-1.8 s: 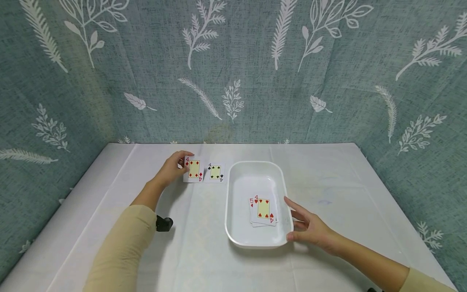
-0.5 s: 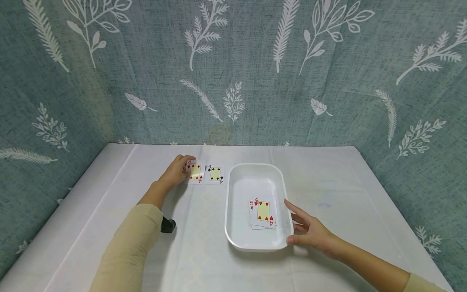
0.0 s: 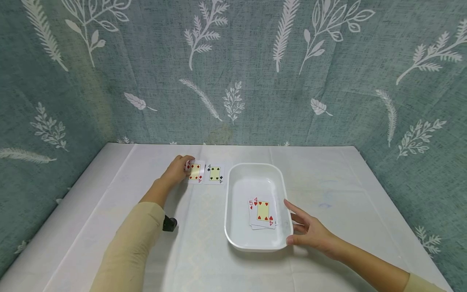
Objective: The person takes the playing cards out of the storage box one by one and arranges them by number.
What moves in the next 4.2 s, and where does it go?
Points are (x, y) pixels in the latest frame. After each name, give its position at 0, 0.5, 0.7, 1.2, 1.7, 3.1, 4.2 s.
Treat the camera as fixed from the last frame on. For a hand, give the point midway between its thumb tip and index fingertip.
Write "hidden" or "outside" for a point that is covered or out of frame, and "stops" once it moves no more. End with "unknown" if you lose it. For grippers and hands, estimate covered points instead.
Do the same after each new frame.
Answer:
left hand: (187, 165) (186, 167) (186, 168) (183, 163) (192, 167) (234, 179) (256, 193)

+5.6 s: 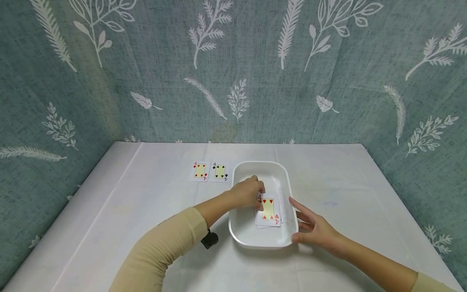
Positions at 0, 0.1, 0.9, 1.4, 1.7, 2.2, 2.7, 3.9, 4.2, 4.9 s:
four of hearts playing card: (269, 208) (270, 207) (267, 190) (262, 181) (256, 175) (242, 166) (227, 166) (191, 163) (184, 164) (174, 168)
left hand: (257, 201) (258, 200) (259, 179) (254, 168) (248, 163) (234, 154) (218, 154) (181, 151) (175, 153) (166, 158)

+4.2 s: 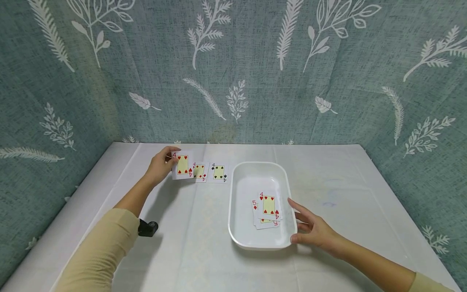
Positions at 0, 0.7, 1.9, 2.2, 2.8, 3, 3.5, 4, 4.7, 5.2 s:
four of hearts playing card: (182, 165) (173, 169) (179, 169) stops
left hand: (174, 154) (165, 159) (172, 162) (172, 161) (171, 163) (172, 164) (179, 163) (200, 165) (227, 167) (245, 175)

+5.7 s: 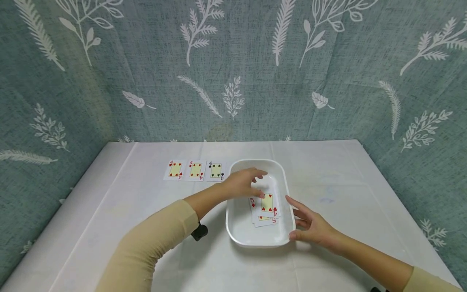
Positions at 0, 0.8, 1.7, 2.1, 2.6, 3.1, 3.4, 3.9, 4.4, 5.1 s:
four of hearts playing card: (267, 203) (265, 206) (264, 192) (263, 188) (250, 170) (231, 161) (222, 157) (203, 152) (183, 152) (158, 160)
left hand: (260, 184) (256, 200) (258, 185) (257, 180) (243, 162) (224, 153) (214, 150) (196, 144) (174, 145) (151, 153)

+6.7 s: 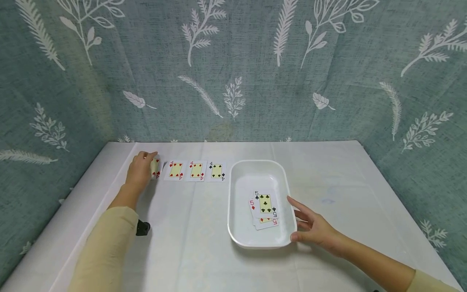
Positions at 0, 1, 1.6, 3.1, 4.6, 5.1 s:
left hand: (147, 158) (148, 162) (148, 162) (196, 156) (259, 186) (259, 191)

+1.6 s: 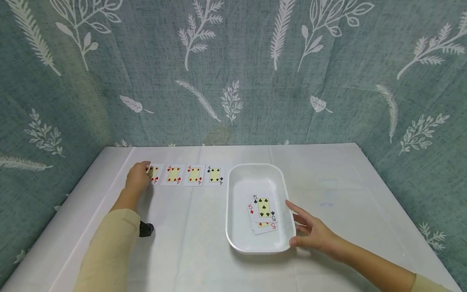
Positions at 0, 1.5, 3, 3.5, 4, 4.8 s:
left hand: (145, 166) (194, 160) (257, 189) (257, 195) (255, 202) (256, 192)

